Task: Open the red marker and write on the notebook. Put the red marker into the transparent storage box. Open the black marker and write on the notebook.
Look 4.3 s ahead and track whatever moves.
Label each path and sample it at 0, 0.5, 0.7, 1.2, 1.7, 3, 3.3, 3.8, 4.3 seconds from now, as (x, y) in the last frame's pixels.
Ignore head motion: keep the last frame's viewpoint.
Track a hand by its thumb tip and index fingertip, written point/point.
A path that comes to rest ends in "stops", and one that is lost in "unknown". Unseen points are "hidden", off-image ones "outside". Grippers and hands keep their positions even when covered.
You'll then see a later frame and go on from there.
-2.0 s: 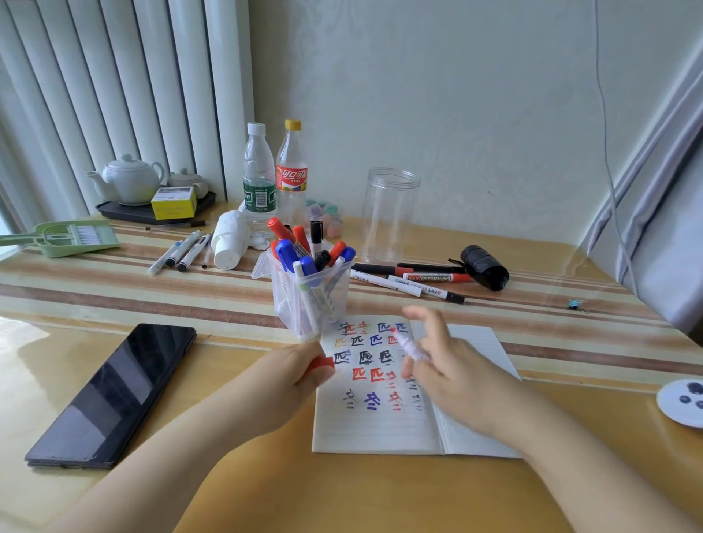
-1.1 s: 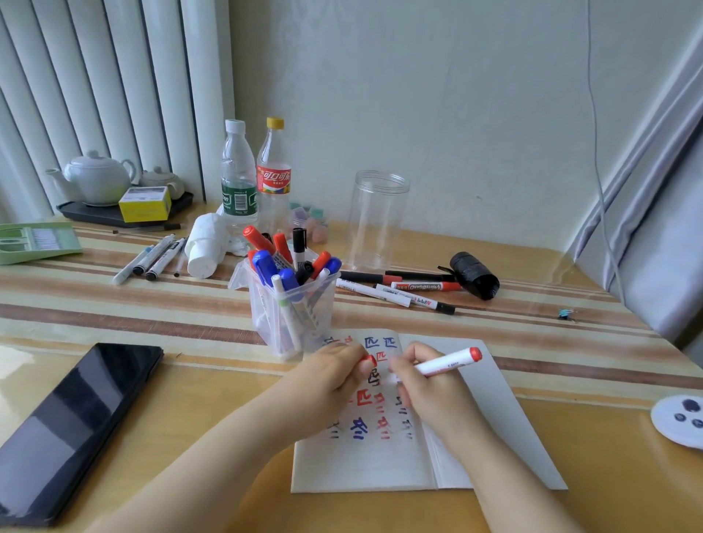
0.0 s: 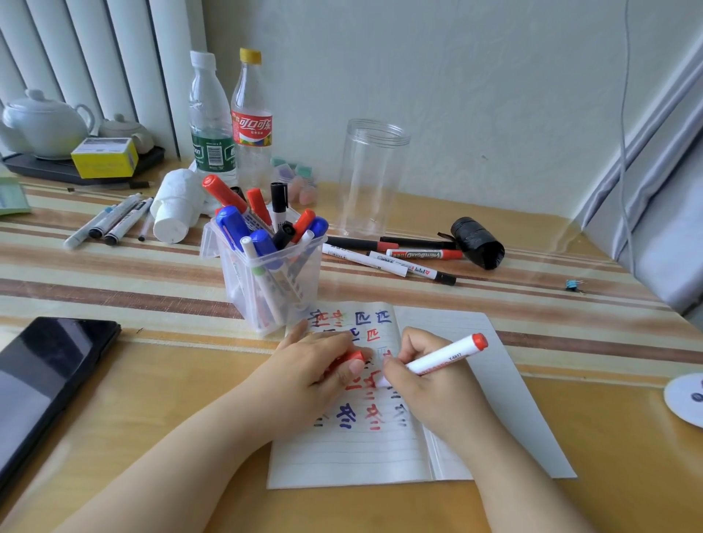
white marker with red ends: (436, 358) (440, 358) (443, 356) (449, 354) (423, 348) (262, 142) (261, 204) (249, 213) (249, 213)
red marker cap: (351, 358) (349, 358) (350, 358) (349, 358) (348, 359) (193, 129) (227, 174) (224, 192) (224, 192)
left hand: (358, 360)/(366, 346) (365, 358)/(366, 345) (362, 359)/(366, 348) (371, 364)/(376, 347) (374, 363)/(369, 355) (208, 142)/(211, 121) (236, 170)/(241, 153) (371, 260)/(386, 237) (380, 298)/(387, 284)
right hand: (387, 358)/(413, 375) (390, 351)/(416, 372) (392, 354)/(419, 374) (390, 337)/(410, 361) (390, 322)/(383, 349) (455, 278)/(410, 304) (456, 279)/(428, 312) (448, 284)/(438, 282) (436, 270)/(433, 269)

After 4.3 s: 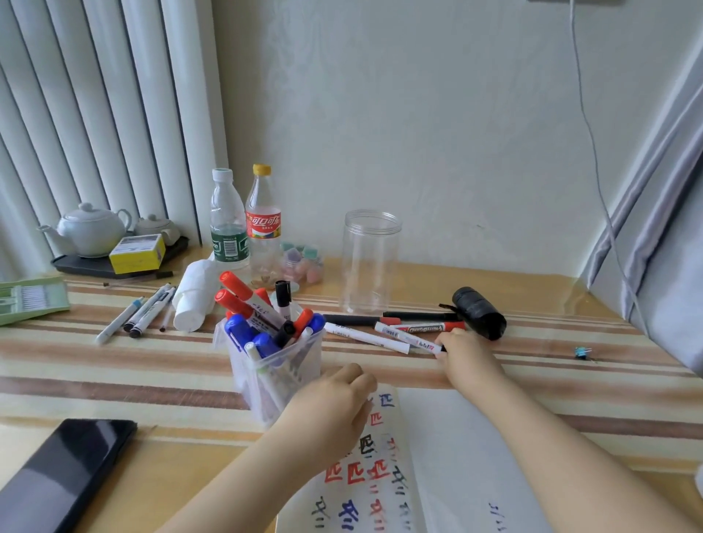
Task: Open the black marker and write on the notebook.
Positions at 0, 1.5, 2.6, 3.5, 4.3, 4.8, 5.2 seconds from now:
black whiteboard marker: (411, 339) outside (407, 442) (370, 483) (380, 484) (382, 479) (395, 478)
black marker cap: (443, 348) outside (258, 475) (259, 493) (258, 493) (259, 492) (260, 502)
left hand: (377, 388)/(385, 371) outside (275, 478)/(275, 474) (274, 493)/(279, 490) (273, 492)/(280, 490) (272, 495)/(279, 491) (270, 524)/(287, 494)
right hand: (437, 345)/(435, 344) outside (364, 441)/(331, 436) (307, 484)/(328, 508) (314, 479)/(341, 504) (325, 480)/(347, 503) (304, 480)/(333, 499)

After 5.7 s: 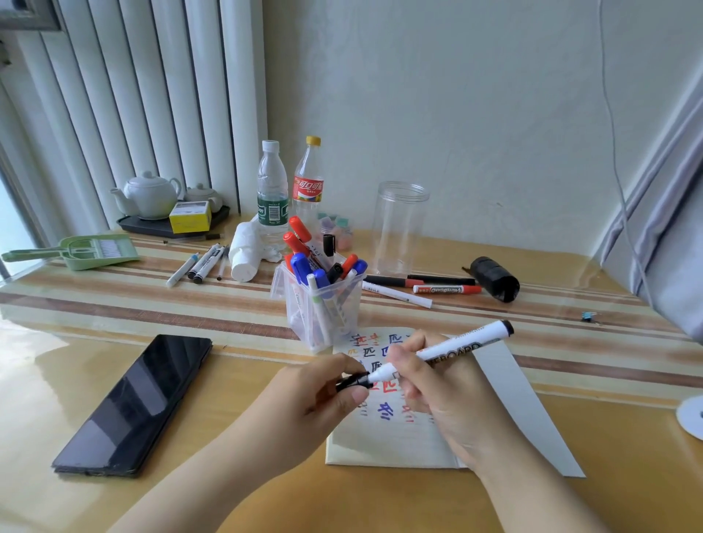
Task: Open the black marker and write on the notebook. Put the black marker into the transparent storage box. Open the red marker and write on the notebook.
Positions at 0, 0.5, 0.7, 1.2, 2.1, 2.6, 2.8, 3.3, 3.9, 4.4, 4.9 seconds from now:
black whiteboard marker: (442, 352) (439, 354) (434, 357) (388, 312) (319, 233) (314, 229) (308, 234) (322, 274) hidden hidden hidden
black marker cap: (353, 382) (358, 386) (359, 382) (329, 325) (294, 203) (297, 195) (294, 200) (320, 261) (300, 248) stops
red marker with red label: (442, 289) (442, 289) (442, 289) (442, 289) (442, 289) (442, 289) (442, 289) (442, 289) (439, 289) (462, 261) (420, 363)
red marker cap: (472, 289) (472, 289) (472, 289) (472, 289) (472, 289) (472, 289) (472, 289) (472, 289) (467, 293) (461, 297) (391, 364)
left hand: (371, 391)/(370, 393) (376, 395)/(371, 397) (377, 389)/(372, 395) (351, 328)/(348, 331) (292, 204)/(298, 183) (283, 188)/(299, 171) (281, 191)/(297, 179) (319, 256)/(322, 238) (418, 307)/(425, 290) (412, 300)/(415, 284) (401, 357)/(393, 361)
right hand: (392, 351)/(392, 374) (408, 346)/(424, 373) (399, 350)/(416, 376) (372, 295)/(372, 331) (437, 291)/(428, 306) (418, 285)/(410, 300) (406, 283)/(400, 300) (400, 291)/(393, 305) (474, 299)/(454, 283) (459, 272)/(461, 273) (423, 371)/(435, 384)

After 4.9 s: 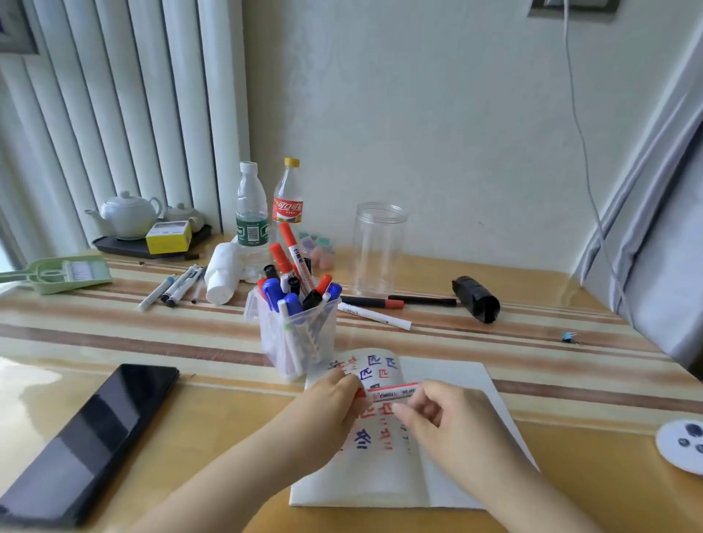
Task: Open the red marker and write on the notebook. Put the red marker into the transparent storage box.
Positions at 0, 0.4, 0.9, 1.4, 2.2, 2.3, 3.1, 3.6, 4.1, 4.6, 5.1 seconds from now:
red marker with red label: (392, 392) (405, 404) (423, 420) (394, 414) (390, 418) (393, 418) (394, 420) (403, 418) (401, 386) (394, 370) (312, 308)
red marker cap: (360, 395) (330, 399) (291, 404) (307, 406) (306, 408) (306, 409) (305, 409) (305, 411) (310, 414) (331, 401) (248, 316)
left hand: (371, 387)/(365, 391) (346, 436)/(340, 441) (302, 403)/(297, 408) (318, 409)/(325, 396) (318, 412)/(313, 425) (317, 413)/(314, 425) (321, 413)/(315, 426) (318, 418)/(319, 410) (329, 423)/(335, 416) (338, 406)/(337, 414) (264, 320)/(263, 310)
right hand: (392, 402)/(405, 416) (337, 451)/(338, 417) (402, 396)/(391, 360) (351, 384)/(342, 417) (344, 412)/(364, 429) (351, 412)/(370, 428) (349, 411)/(370, 429) (358, 409)/(379, 428) (337, 390)/(355, 404) (361, 352)/(388, 381) (329, 289)/(310, 325)

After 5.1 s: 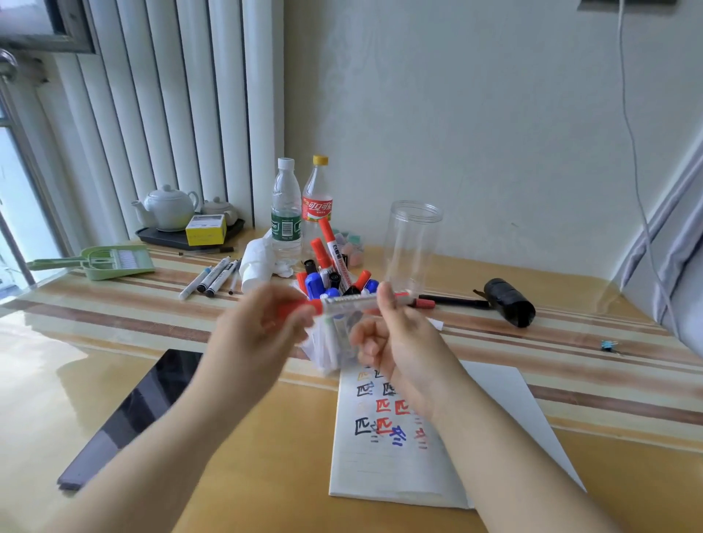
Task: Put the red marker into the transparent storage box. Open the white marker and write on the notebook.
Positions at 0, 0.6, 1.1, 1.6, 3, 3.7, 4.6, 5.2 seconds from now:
red marker with red label: (360, 303) (334, 255) (322, 261) (315, 265) stops
red marker cap: (302, 309) (315, 220) (298, 242) (280, 242) (283, 247) stops
all-white marker: (434, 323) (434, 323) (404, 298) (397, 296) hidden (495, 458) (450, 405) (438, 411)
white marker cap: hidden hidden hidden hidden hidden (347, 393) (374, 401) (370, 400)
left hand: (316, 313)/(314, 304) (328, 220)/(320, 203) (304, 234)/(306, 235) (298, 237)/(295, 230) (404, 477)/(387, 489) (351, 401)/(355, 400) (375, 405)/(389, 384) (378, 405)/(388, 384)
right hand: (377, 285)/(356, 321) (451, 262)/(435, 283) (427, 304)/(419, 306) (417, 314)/(413, 316) (390, 487)/(398, 481) (465, 402)/(459, 364) (408, 410)/(431, 425) (400, 417)/(424, 430)

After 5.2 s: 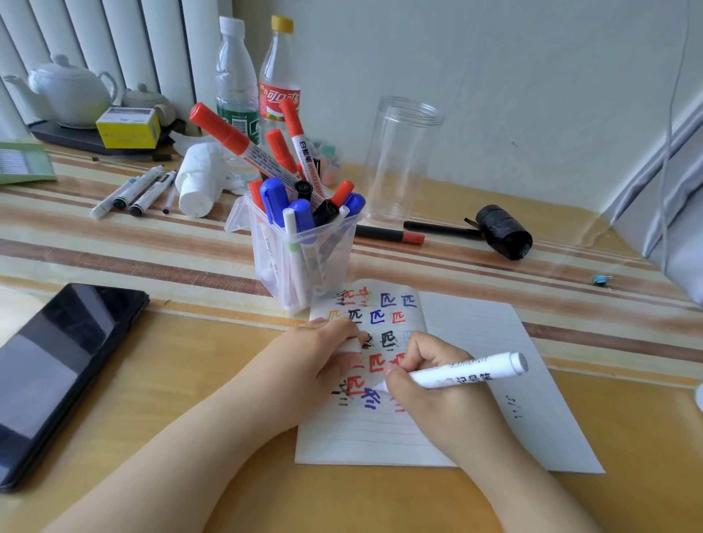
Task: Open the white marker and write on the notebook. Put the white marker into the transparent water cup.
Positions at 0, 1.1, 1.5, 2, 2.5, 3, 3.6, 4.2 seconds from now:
all-white marker: (454, 374) (461, 373) (487, 370) (587, 349) (516, 362) (406, 306) (403, 219) (427, 107)
white marker cap: (348, 345) (348, 345) (349, 346) (382, 343) (389, 391) (305, 341) hidden hidden
left hand: (358, 350)/(371, 326) (357, 351)/(366, 332) (359, 351)/(372, 333) (407, 361)/(398, 344) (428, 419)/(395, 413) (356, 349)/(338, 336) (424, 224)/(406, 185) (432, 149)/(427, 137)
right hand: (385, 365)/(416, 382) (394, 364)/(424, 388) (407, 344)/(437, 374) (479, 332)/(485, 351) (472, 335)/(500, 383) (379, 275)/(363, 340) (398, 241)/(401, 248) (438, 90)/(444, 114)

